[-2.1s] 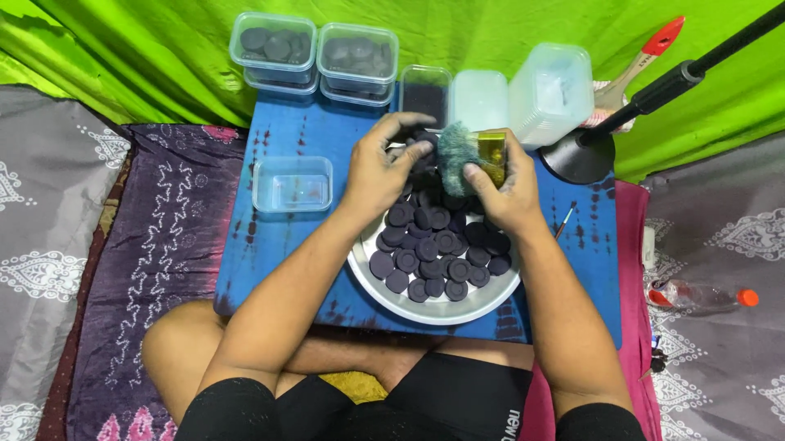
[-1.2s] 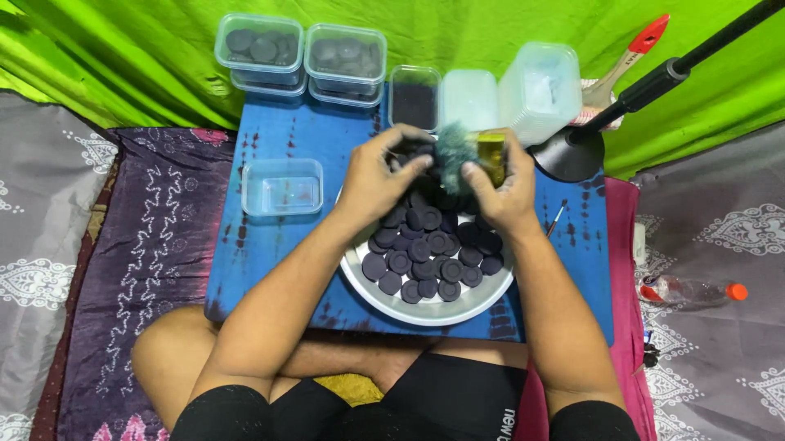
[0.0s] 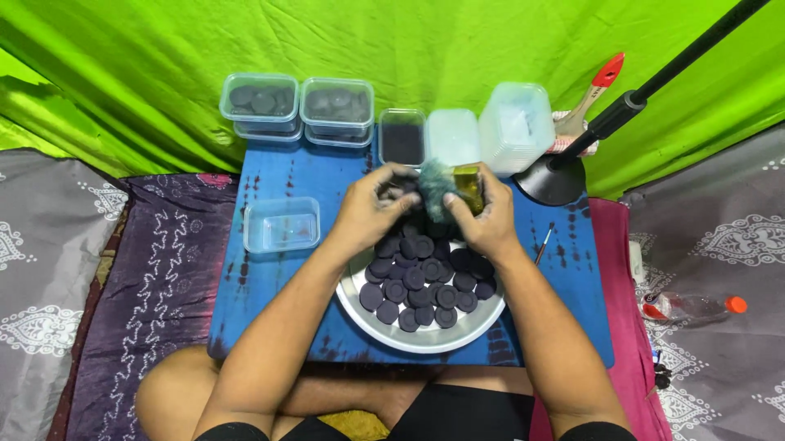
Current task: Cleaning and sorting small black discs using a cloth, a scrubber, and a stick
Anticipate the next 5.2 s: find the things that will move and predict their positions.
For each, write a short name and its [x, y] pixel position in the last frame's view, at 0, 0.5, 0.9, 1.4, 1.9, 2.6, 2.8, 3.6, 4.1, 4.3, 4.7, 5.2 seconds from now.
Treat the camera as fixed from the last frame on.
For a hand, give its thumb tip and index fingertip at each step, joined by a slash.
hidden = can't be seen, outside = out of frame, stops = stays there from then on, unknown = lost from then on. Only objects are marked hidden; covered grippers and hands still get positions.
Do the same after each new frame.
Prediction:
green-bristled brush with gold base: [451, 189] [456, 186] [448, 192] [461, 183] [454, 188] [459, 185] [449, 193] [463, 185] [456, 188] [469, 183] [469, 201] [456, 357]
small black disc: [408, 187] [413, 187] [406, 184] [417, 198] [408, 188] [413, 194] [404, 183] [418, 197] [404, 177] [419, 189] [415, 195] [389, 377]
left hand: [416, 198]/[416, 173] [422, 198]/[421, 175] [413, 192]/[413, 172] [426, 209]/[423, 184] [416, 199]/[414, 174] [426, 206]/[424, 181] [414, 188]/[412, 168] [422, 206]/[422, 183] [413, 181]/[408, 154] [423, 190]/[421, 167] [423, 201]/[420, 174] [397, 383]/[388, 354]
right hand: [446, 194]/[452, 179] [452, 192]/[457, 179] [443, 196]/[449, 183] [456, 188]/[464, 177] [451, 194]/[458, 183] [453, 189]/[462, 178] [441, 196]/[452, 185] [457, 188]/[466, 177] [450, 194]/[462, 183] [456, 188]/[466, 176] [460, 208]/[471, 191] [448, 364]/[455, 345]

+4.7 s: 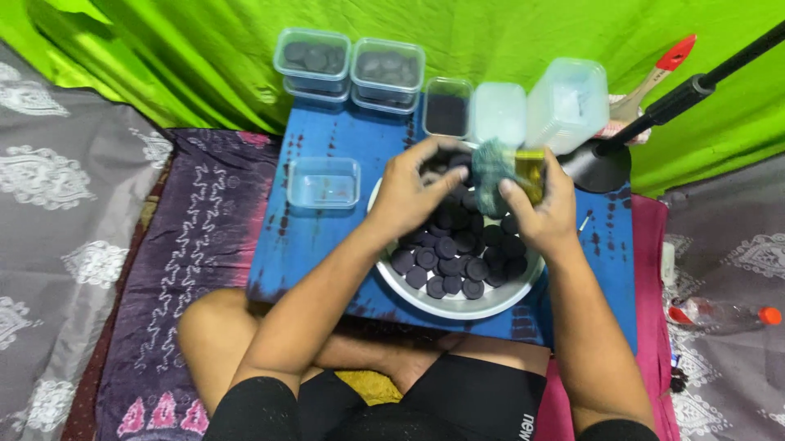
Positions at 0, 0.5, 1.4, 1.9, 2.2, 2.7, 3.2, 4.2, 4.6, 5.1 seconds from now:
green-bristled brush with gold base: [510, 176] [481, 327] [445, 357] [459, 337] [447, 343] [418, 348] [440, 345] [430, 350] [444, 348] [437, 352]
small black disc: [459, 164] [415, 336] [386, 351] [399, 350] [390, 349] [369, 329] [383, 351] [379, 339] [385, 349] [384, 342]
left hand: [466, 170]/[466, 143] [422, 342]/[416, 315] [397, 355]/[391, 331] [407, 358]/[404, 330] [402, 359]/[399, 334] [380, 334]/[376, 313] [395, 358]/[390, 333] [390, 345]/[387, 318] [395, 356]/[395, 333] [392, 350]/[392, 323]
right hand: [501, 183]/[514, 167] [472, 332]/[481, 315] [438, 359]/[440, 342] [448, 342]/[458, 326] [436, 348]/[445, 334] [410, 355]/[420, 340] [432, 350]/[437, 337] [423, 356]/[429, 342] [436, 354]/[444, 342] [430, 358]/[438, 344]

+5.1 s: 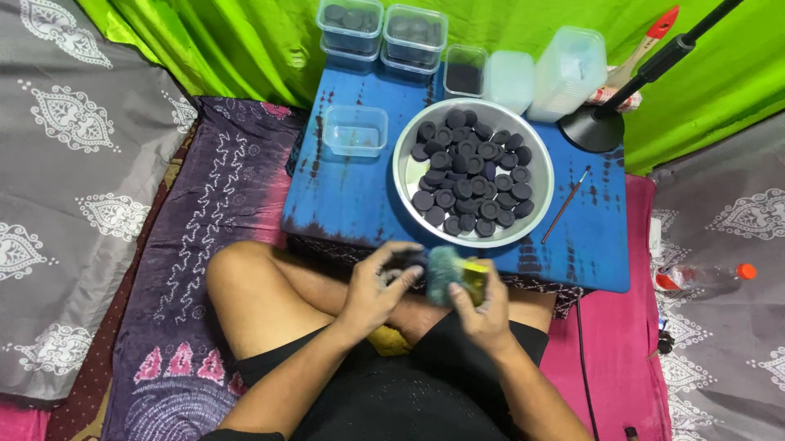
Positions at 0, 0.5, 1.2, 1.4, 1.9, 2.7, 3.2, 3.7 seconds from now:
green-bristled brush with gold base: [459, 278] [465, 278] [462, 281] [464, 281] [464, 286] [469, 288] [455, 300] [473, 289]
small black disc: [415, 262] [418, 271] [417, 272] [420, 275] [421, 278] [421, 286] [414, 281] [425, 288]
left hand: [421, 269]/[422, 245] [424, 279]/[423, 256] [425, 277]/[425, 258] [429, 282]/[429, 260] [429, 287]/[429, 272] [429, 293]/[426, 277] [418, 287]/[416, 268] [432, 294]/[423, 281]
right hand: [453, 283]/[460, 271] [460, 283]/[467, 273] [455, 287]/[460, 276] [455, 287]/[460, 276] [460, 292]/[469, 275] [464, 295]/[472, 278] [451, 307]/[455, 293] [467, 295]/[474, 282]

